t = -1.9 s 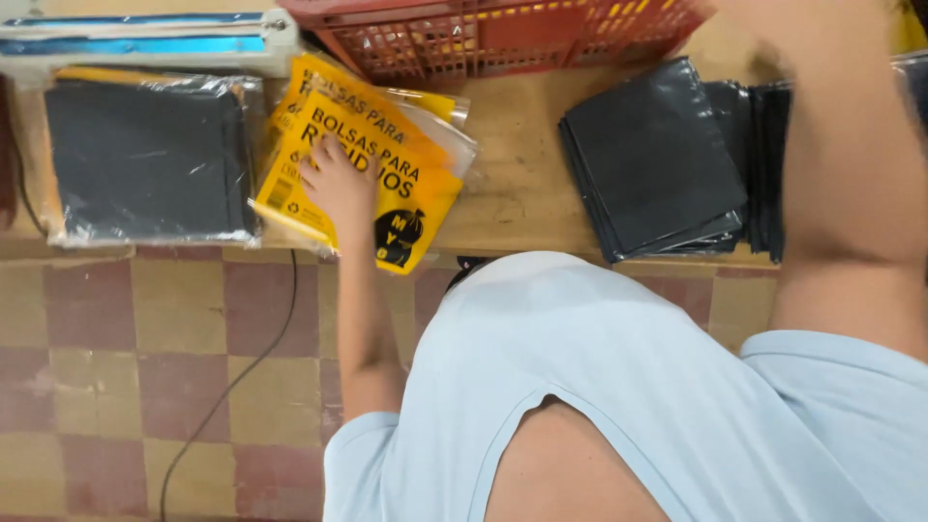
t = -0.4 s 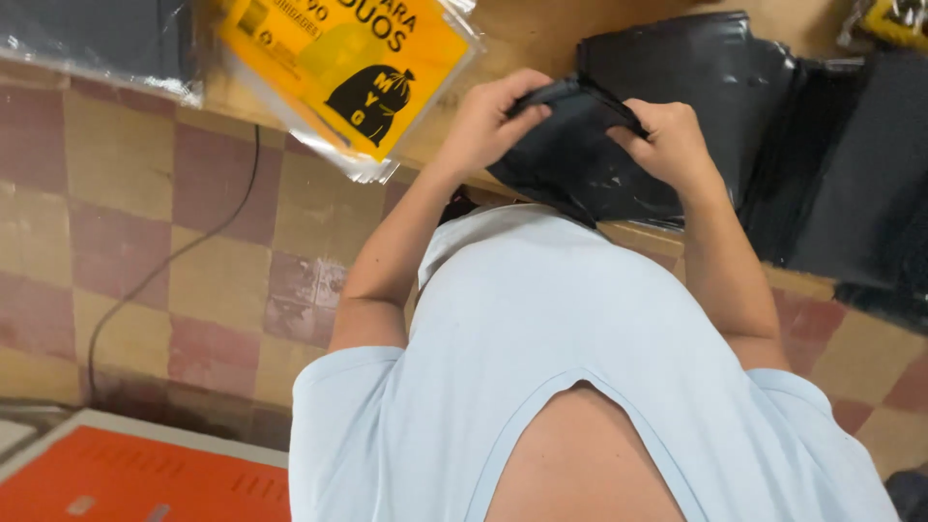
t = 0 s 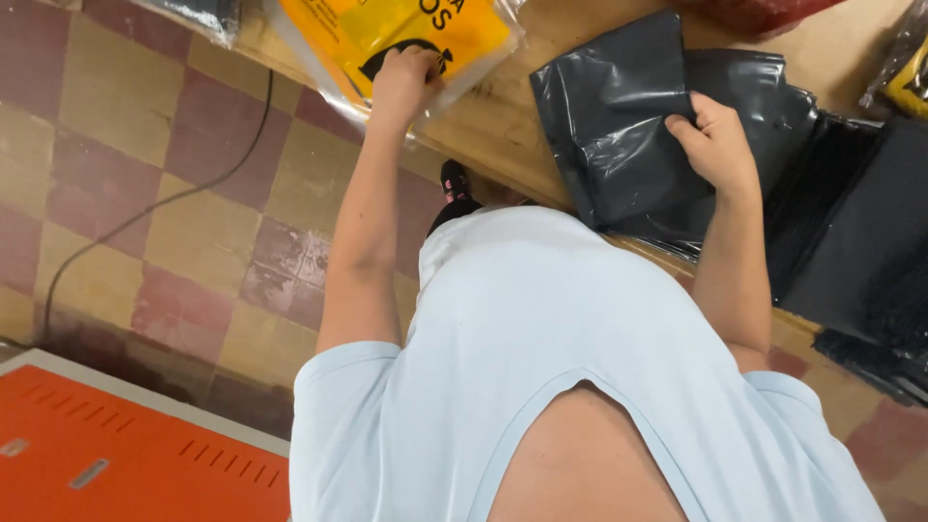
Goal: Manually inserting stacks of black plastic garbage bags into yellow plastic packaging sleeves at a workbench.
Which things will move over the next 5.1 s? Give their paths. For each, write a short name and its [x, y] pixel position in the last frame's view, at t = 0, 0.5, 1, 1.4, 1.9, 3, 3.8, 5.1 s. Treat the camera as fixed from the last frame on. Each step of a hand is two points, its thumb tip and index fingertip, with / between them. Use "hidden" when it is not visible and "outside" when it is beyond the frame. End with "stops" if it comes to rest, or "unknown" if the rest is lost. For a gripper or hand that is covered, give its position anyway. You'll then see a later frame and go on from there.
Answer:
folded stack of black garbage bags: [612, 119] [563, 124] [566, 137] [560, 144] [576, 146] [561, 143] [532, 125] [489, 119]
yellow printed packaging sleeve: [413, 29] [431, 31] [440, 20] [415, 3] outside [394, 13] [377, 0] [403, 3]
left hand: [428, 82]/[428, 87] [474, 72]/[466, 58] [468, 65]/[469, 75] [475, 66]/[467, 63] [467, 48]/[469, 39] [467, 85]/[455, 60] [445, 50]/[449, 55] [453, 55]/[458, 44]
right hand: [673, 121]/[665, 120] [614, 123]/[602, 106] [616, 137]/[607, 118] [613, 143]/[601, 125] [627, 148]/[619, 125] [612, 141]/[601, 120] [578, 119]/[566, 103] [521, 54]/[532, 49]

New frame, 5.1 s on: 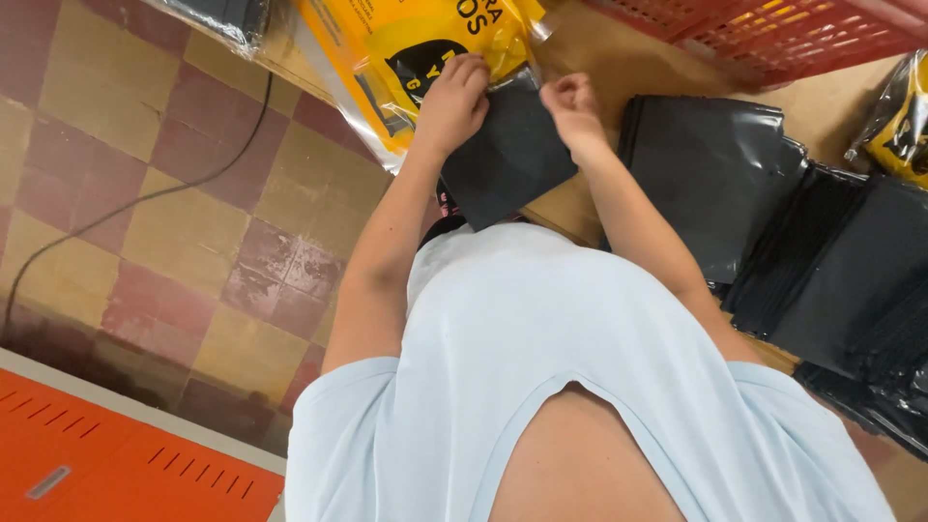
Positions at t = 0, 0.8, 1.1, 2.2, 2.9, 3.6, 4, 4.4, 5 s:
folded stack of black garbage bags: [508, 149] [501, 196] hidden hidden hidden hidden hidden hidden hidden
yellow printed packaging sleeve: [442, 41] [492, 104] [623, 192] hidden hidden hidden hidden hidden hidden
folded stack of black garbage bags: [703, 177] [703, 177] [703, 177] [693, 194] [599, 172] [588, 180] [615, 180] [588, 175] [572, 165]
yellow printed packaging sleeve: hidden [405, 31] [405, 31] [405, 31] [428, 49] [424, 14] [438, 39] [446, 55] [432, 57]
left hand: [479, 88]/[485, 79] [429, 192]/[423, 167] [576, 218]/[596, 146] [639, 155]/[614, 149] [511, 108]/[528, 95] [443, 51]/[450, 46] [478, 107]/[479, 100] [496, 97]/[496, 106] [484, 110]/[494, 108]
right hand: [543, 90]/[553, 87] [586, 166]/[584, 182] [657, 224]/[627, 255] [656, 209]/[658, 190] [648, 195]/[677, 203] [632, 193]/[629, 189] [661, 194]/[656, 174] [633, 186]/[629, 166] [617, 181]/[610, 168]

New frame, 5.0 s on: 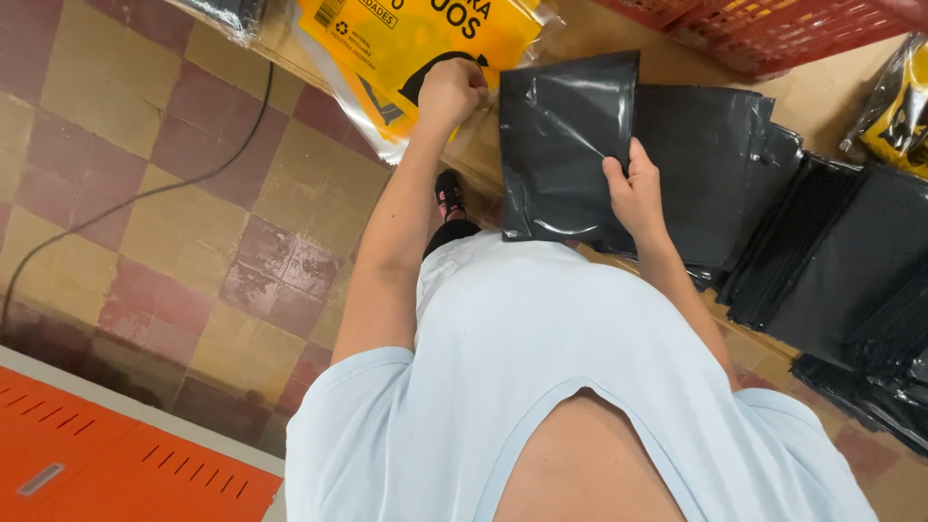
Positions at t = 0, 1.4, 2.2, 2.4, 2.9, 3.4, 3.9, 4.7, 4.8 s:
folded stack of black garbage bags: [566, 148] [504, 140] [652, 193] [745, 227] hidden hidden hidden hidden hidden
yellow printed packaging sleeve: [428, 43] [428, 17] [641, 153] [702, 106] hidden hidden hidden hidden hidden
folded stack of black garbage bags: [702, 167] [702, 167] [702, 167] [702, 167] [702, 167] [621, 180] [566, 169] [569, 156] [575, 153]
yellow printed packaging sleeve: hidden hidden [480, 13] [480, 13] [480, 13] [480, 13] [414, 63] [415, 13] [417, 3]
left hand: [478, 91]/[487, 90] [429, 135]/[424, 135] [543, 196]/[581, 159] [633, 76]/[693, 63] unknown
right hand: [609, 159]/[602, 146] [544, 47]/[546, 56] [726, 234]/[695, 253] [773, 250]/[744, 236] [610, 216]/[643, 177] [572, 245]/[575, 250] [612, 170]/[626, 177] [613, 167]/[610, 157] [619, 166]/[615, 151]

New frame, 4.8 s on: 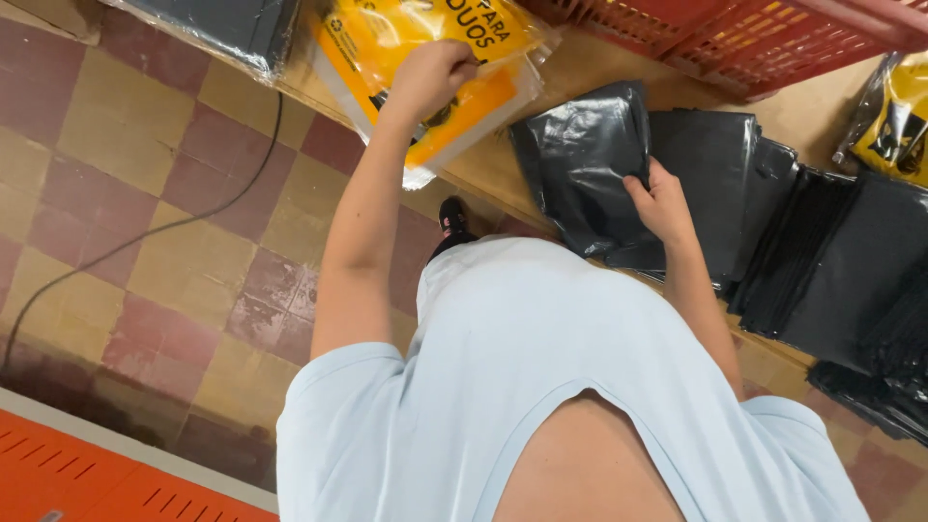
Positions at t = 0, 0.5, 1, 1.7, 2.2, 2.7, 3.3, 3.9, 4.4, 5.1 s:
folded stack of black garbage bags: [586, 167] [599, 163] [571, 164] [521, 152] [560, 150] [524, 153] [494, 149] [511, 203] hidden hidden
yellow printed packaging sleeve: [442, 32] [449, 62] [441, 66] [430, 58] [430, 52] [429, 52] [421, 36] [483, 99] [757, 145] hidden
left hand: [469, 67]/[472, 75] [490, 102]/[492, 99] [488, 99]/[487, 95] [473, 86]/[474, 85] [476, 89]/[479, 92] [477, 88]/[480, 80] [430, 119]/[427, 93] [441, 229]/[446, 203] [534, 161]/[567, 136] [675, 134]/[666, 125]
right hand: [629, 177]/[624, 163] [635, 168]/[636, 154] [610, 171]/[608, 156] [552, 147]/[541, 126] [601, 155]/[598, 132] [555, 151]/[547, 133] [518, 46]/[518, 47] [556, 188]/[561, 203] [677, 237]/[651, 242] [638, 213]/[646, 202]

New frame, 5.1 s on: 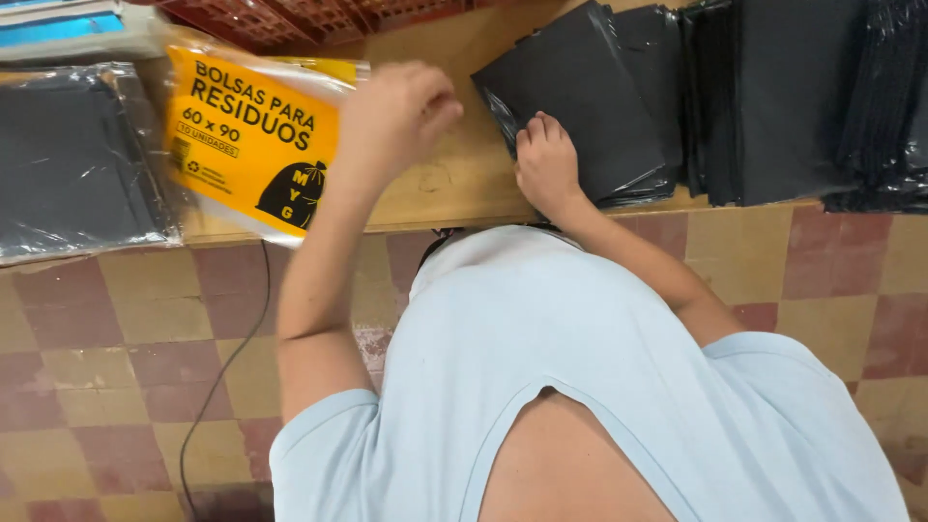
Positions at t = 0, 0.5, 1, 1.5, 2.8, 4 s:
folded stack of black garbage bags: [566, 101] [487, 173] [463, 165] [453, 162] [318, 70] [339, 123]
yellow printed packaging sleeve: [261, 142] [261, 142] [280, 154] [283, 142] [257, 155] [310, 152]
left hand: [453, 100]/[440, 97] [445, 153]/[447, 140] [341, 192]/[323, 189] [341, 187]/[326, 178] [301, 203]/[300, 203] [215, 45]/[221, 59]
right hand: [527, 156]/[527, 142] [493, 173]/[498, 120] [496, 153]/[505, 153] [485, 156]/[486, 159] [341, 143]/[339, 121] [308, 113]/[330, 86]

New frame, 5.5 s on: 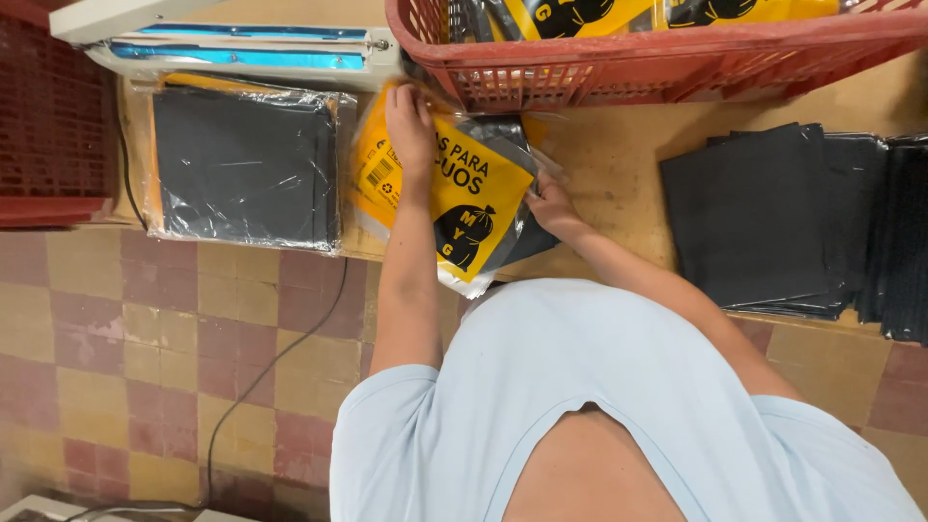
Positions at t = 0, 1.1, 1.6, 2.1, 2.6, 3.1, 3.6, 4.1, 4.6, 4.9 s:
folded stack of black garbage bags: [515, 188] [514, 181] [507, 171] [529, 188] [672, 205] [656, 270] [637, 282] [590, 262] [582, 269] [610, 346]
yellow printed packaging sleeve: [450, 191] [449, 200] [443, 199] [455, 198] [445, 191] [475, 212] [465, 218] [496, 216] [507, 221] [584, 270]
left hand: [419, 94]/[421, 97] [419, 104]/[422, 104] [421, 111]/[426, 113] [432, 89]/[431, 79] [506, 252]/[502, 244] [552, 221]/[546, 222] [529, 215]/[526, 216] [552, 219]/[550, 207] [517, 298]/[515, 311] [554, 358]/[548, 359]
right hand: [518, 185]/[518, 162] [522, 189]/[520, 176] [526, 184]/[523, 168] [538, 192]/[539, 168] [731, 217]/[726, 195] [705, 266]/[691, 246] [685, 275]/[668, 257] [606, 226]/[600, 205] [587, 182]/[588, 190] [676, 301]/[687, 315]

